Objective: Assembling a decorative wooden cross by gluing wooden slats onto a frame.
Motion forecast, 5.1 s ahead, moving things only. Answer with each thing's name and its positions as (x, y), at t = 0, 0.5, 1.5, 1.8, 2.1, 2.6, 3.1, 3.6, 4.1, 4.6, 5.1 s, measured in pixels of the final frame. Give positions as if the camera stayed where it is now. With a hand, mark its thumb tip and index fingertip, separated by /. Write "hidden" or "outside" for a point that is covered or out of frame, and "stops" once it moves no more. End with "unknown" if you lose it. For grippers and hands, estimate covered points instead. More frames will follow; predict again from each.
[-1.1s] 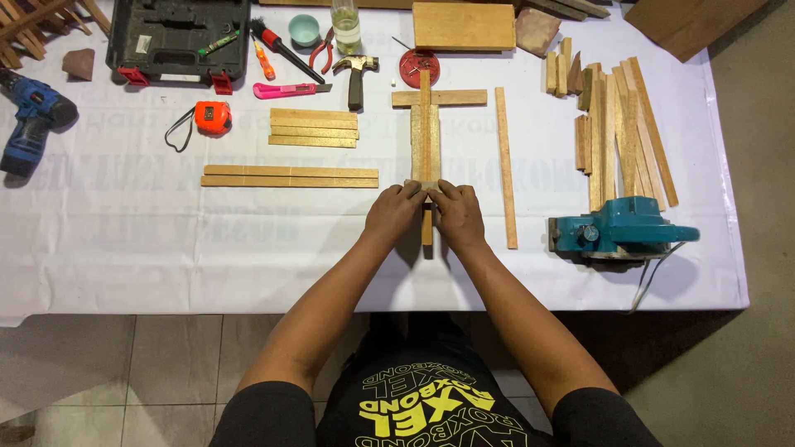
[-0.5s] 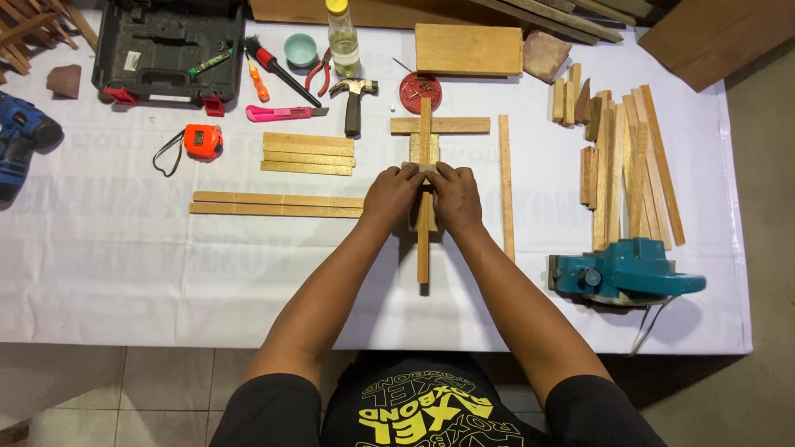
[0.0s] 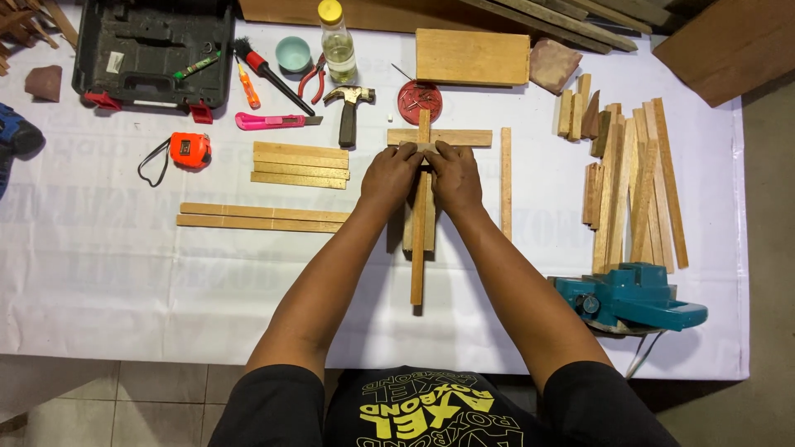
small piece of sandpaper: (425, 149) (423, 199) (420, 193) (422, 158) (422, 153) (422, 212) (422, 242) (420, 183) (421, 149) (421, 202) (421, 238)
left hand: (409, 168)/(418, 153) (405, 219)/(419, 201) (402, 213)/(415, 196) (405, 178)/(415, 163) (405, 173)/(415, 158) (408, 234)/(418, 216) (408, 259)/(416, 245) (404, 202)/(414, 188) (405, 168)/(415, 152) (405, 221)/(415, 205) (410, 255)/(416, 241)
right hand: (433, 169)/(426, 150) (431, 219)/(425, 200) (427, 214)/(423, 194) (431, 180)/(423, 160) (432, 174)/(423, 156) (431, 233)/(424, 214) (428, 263)/(425, 244) (426, 203)/(422, 184) (429, 168)/(422, 150) (430, 223)/(422, 204) (428, 257)/(422, 239)

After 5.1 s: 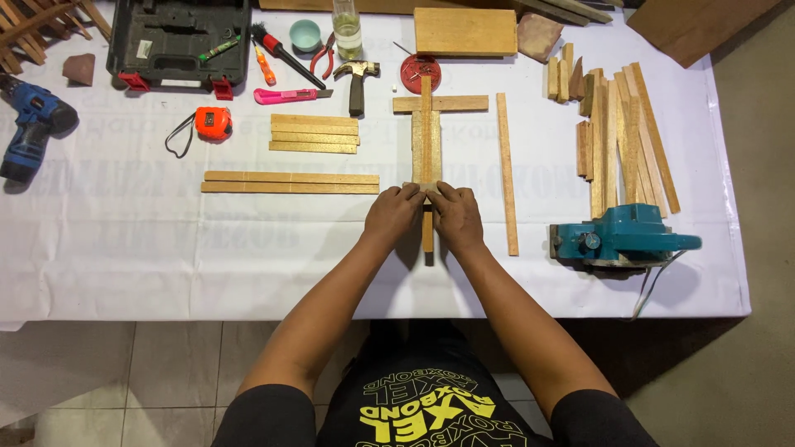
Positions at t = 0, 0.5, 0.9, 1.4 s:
small piece of sandpaper: (426, 189) (423, 141) (422, 122) (425, 165)
left hand: (417, 205)/(422, 193) (409, 160)/(418, 145) (409, 141)/(416, 127) (412, 184)/(420, 171)
right hand: (434, 206)/(427, 190) (431, 160)/(424, 143) (429, 142)/(422, 125) (432, 183)/(426, 166)

